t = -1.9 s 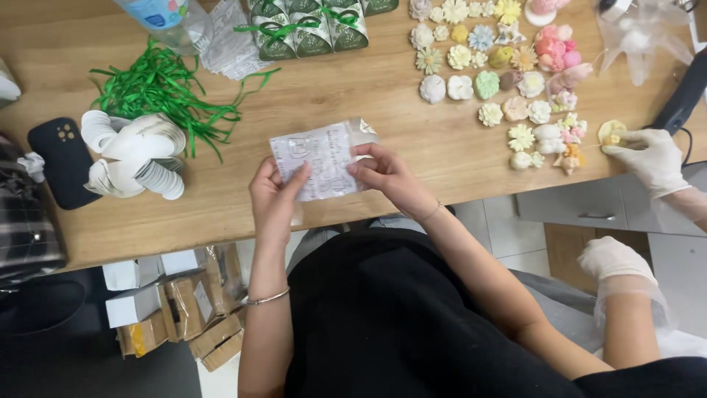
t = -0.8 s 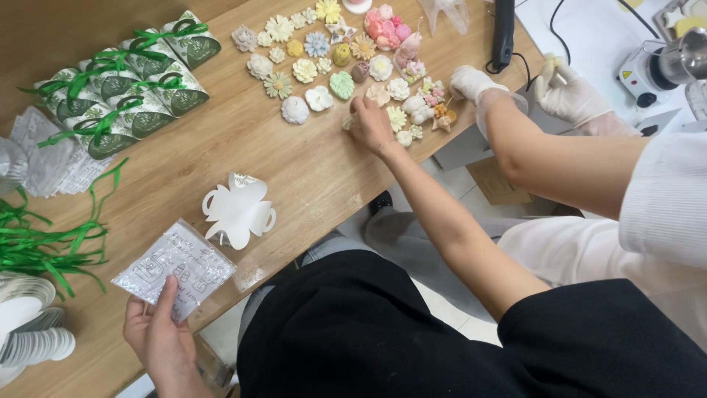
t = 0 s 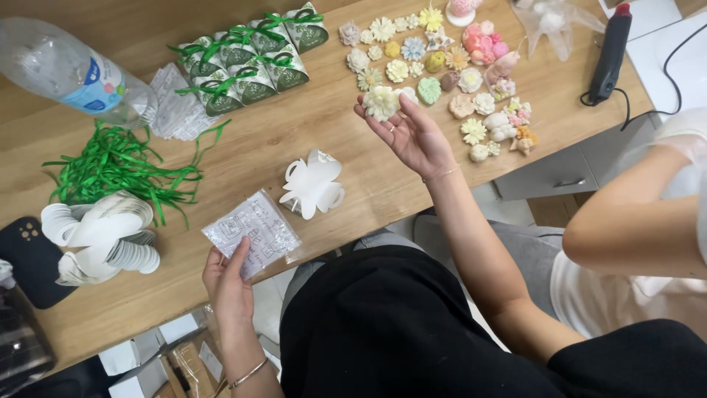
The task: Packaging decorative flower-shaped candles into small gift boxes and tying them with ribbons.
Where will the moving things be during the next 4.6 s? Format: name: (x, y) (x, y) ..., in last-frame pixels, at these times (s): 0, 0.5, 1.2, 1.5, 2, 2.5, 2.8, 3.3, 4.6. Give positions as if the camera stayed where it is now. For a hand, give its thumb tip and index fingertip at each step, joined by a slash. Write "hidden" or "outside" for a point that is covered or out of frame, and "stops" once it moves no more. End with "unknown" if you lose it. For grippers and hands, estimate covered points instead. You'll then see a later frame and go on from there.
clear plastic bag with printed card: (251, 233) (250, 239) (250, 241) (249, 240) (247, 243) (249, 241) (249, 240) (263, 211) (274, 201)
cream flower candle: (381, 103) (351, 109) (334, 115) (331, 120) (303, 140) (342, 129) (333, 133) (272, 198) (270, 223)
left hand: (243, 242)/(235, 232) (242, 248)/(233, 238) (242, 250)/(235, 239) (241, 249)/(233, 240) (238, 252)/(231, 241) (242, 249)/(233, 239) (242, 248)/(234, 236) (254, 221)/(243, 203) (264, 206)/(244, 202)
right hand: (407, 93)/(374, 92) (390, 113)/(369, 70) (384, 95)/(349, 76) (380, 101)/(342, 87) (371, 105)/(336, 81) (371, 135)/(345, 84) (370, 148)/(358, 83) (332, 176)/(324, 142) (345, 174)/(327, 157)

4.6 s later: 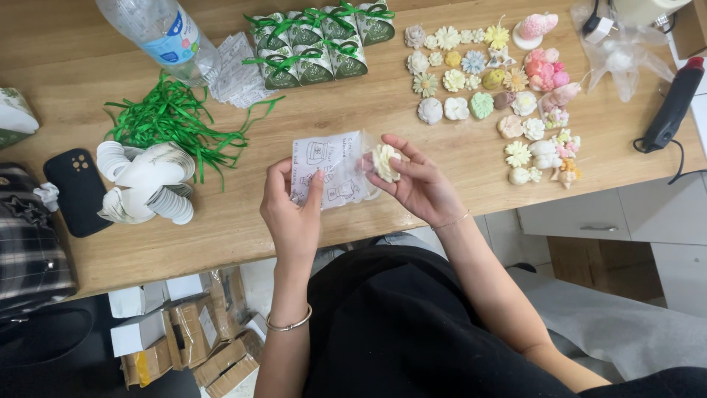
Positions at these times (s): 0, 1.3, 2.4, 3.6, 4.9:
clear plastic bag with printed card: (329, 169) (329, 155) (331, 180) (355, 151) (360, 167)
cream flower candle: (386, 161) (371, 173) (364, 172) (372, 168) (368, 164)
left hand: (319, 172)/(301, 164) (346, 183)/(342, 171) (361, 205)/(352, 181) (365, 180)/(344, 154) (381, 192)/(380, 193)
right hand: (400, 157)/(384, 139) (389, 167)/(376, 147) (390, 167)/(374, 160) (388, 176)/(384, 151) (380, 173)/(389, 163)

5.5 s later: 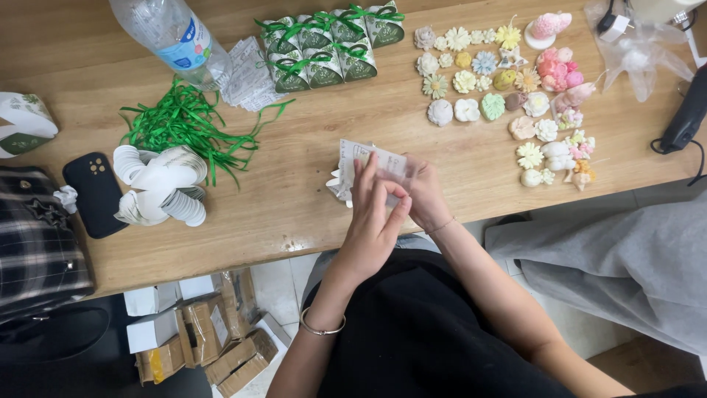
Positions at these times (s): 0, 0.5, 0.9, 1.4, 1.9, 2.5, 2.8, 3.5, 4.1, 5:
clear plastic bag with printed card: (373, 168) (371, 181) (343, 161) (365, 182) (366, 175) (375, 173) (376, 176) (375, 174) (382, 184) (386, 205)
cream flower candle: (365, 173) (356, 178) (334, 177) (364, 194) (367, 182) (379, 187) (377, 185) (375, 183) (384, 197) (383, 210)
left hand: (406, 201)/(402, 192) (369, 187)/(360, 164) (343, 175)/(337, 156) (353, 174)/(353, 167) (345, 170)/(348, 164) (385, 208)/(367, 147) (375, 197)/(364, 162) (372, 192)/(347, 152) (385, 207)/(355, 150) (376, 212)/(366, 172)
right hand: (383, 172)/(385, 168) (375, 177)/(372, 162) (419, 140)/(382, 141) (388, 168)/(387, 164) (398, 153)/(393, 146) (397, 141)/(392, 143) (396, 153)/(395, 144) (395, 147)/(396, 139) (372, 159)/(379, 169) (369, 180)/(355, 190)

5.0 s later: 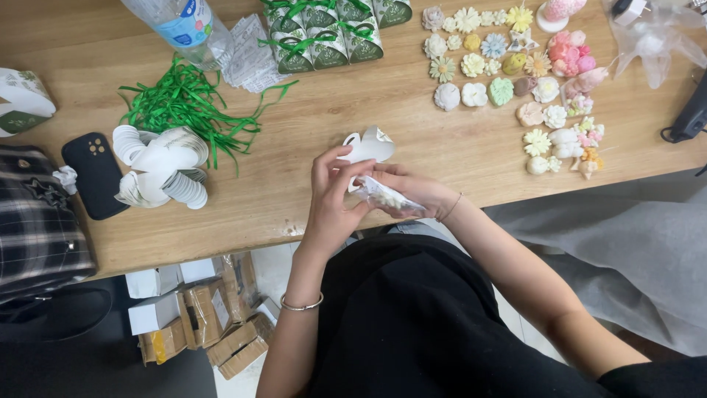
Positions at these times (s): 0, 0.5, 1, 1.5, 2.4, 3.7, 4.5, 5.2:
clear plastic bag with printed card: (389, 196) (395, 191) (395, 177) (362, 148) (359, 147) (367, 141) (374, 150) (405, 150)
cream flower candle: (386, 200) (391, 196) (391, 178) (358, 147) (356, 146) (374, 142) (380, 148) (409, 154)
left hand: (379, 202)/(370, 162) (378, 179)/(373, 179) (377, 148)/(373, 150) (325, 120)/(320, 126) (318, 128)/(315, 133) (371, 154)/(331, 115) (373, 156)/(364, 143) (374, 164)/(364, 164)
right hand: (373, 169)/(358, 179) (382, 163)/(370, 176) (388, 163)/(377, 185) (390, 154)/(378, 136) (386, 147)/(387, 149) (415, 145)/(420, 141) (417, 140)/(408, 137) (407, 152)/(404, 150)

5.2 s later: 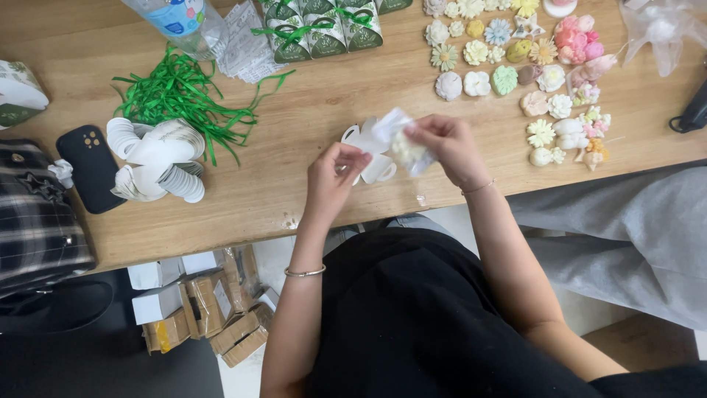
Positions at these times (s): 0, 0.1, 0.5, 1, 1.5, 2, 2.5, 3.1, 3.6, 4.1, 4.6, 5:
clear plastic bag with printed card: (402, 142) (428, 131) (353, 147) (346, 152) (356, 155) (364, 161) hidden hidden hidden hidden hidden hidden
cream flower candle: (407, 146) (431, 136) (354, 151) (358, 157) (362, 158) (366, 160) hidden hidden hidden hidden hidden hidden
green and white paper gift box: (368, 153) (365, 151) (355, 164) (350, 154) (360, 159) (367, 161) (364, 156) (355, 158) (354, 155) (362, 158) stops
left hand: (371, 157)/(360, 157) (354, 152)/(336, 139) (334, 161)/(340, 139) (327, 162)/(324, 154) (368, 173)/(348, 136) (369, 172)/(353, 144) (371, 168)/(354, 147) (347, 171)/(305, 149) (339, 160)/(337, 141) (355, 158)/(354, 149) (359, 160)/(357, 152) (358, 161)/(356, 156)
right hand: (404, 144)/(401, 142) (434, 119)/(427, 123) (356, 139)/(355, 137) (356, 151)/(358, 138) (359, 161)/(355, 147) (392, 161)/(408, 142) (368, 163)/(373, 162) (365, 157)/(365, 153) (358, 152)/(356, 147) (368, 157)/(364, 148) (373, 164)/(372, 153) (384, 161)/(391, 132)

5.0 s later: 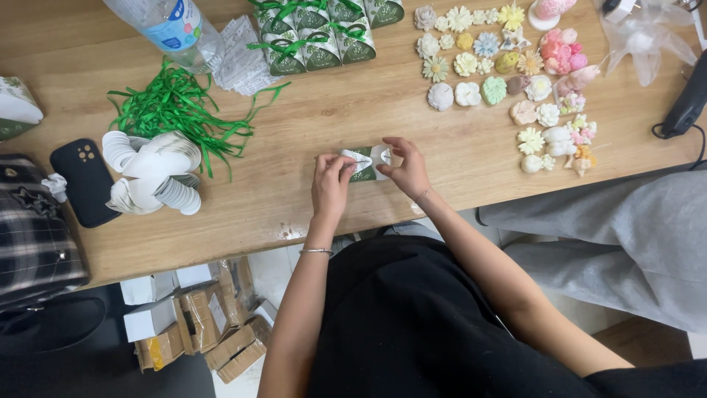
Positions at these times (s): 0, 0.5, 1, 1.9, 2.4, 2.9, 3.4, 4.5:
green and white paper gift box: (361, 165) (356, 166) (348, 169) (337, 144) (347, 139) (356, 137) (345, 146) (342, 156)
green ribbon: hidden hidden hidden (239, 174) (363, 210) (395, 155) (369, 163) (341, 160)
left hand: (353, 167)/(351, 162) (352, 173)/(346, 153) (361, 196)/(336, 162) (279, 195)/(275, 197) (346, 197)/(346, 191) (354, 156)/(351, 125) (355, 161)/(333, 147) (304, 171)/(304, 170)
right hand: (379, 167)/(385, 139) (362, 171)/(362, 158) (352, 170)/(349, 164) (336, 172)/(325, 151) (358, 198)/(357, 196) (407, 108)/(404, 99) (363, 149)/(363, 146) (373, 168)/(368, 152)

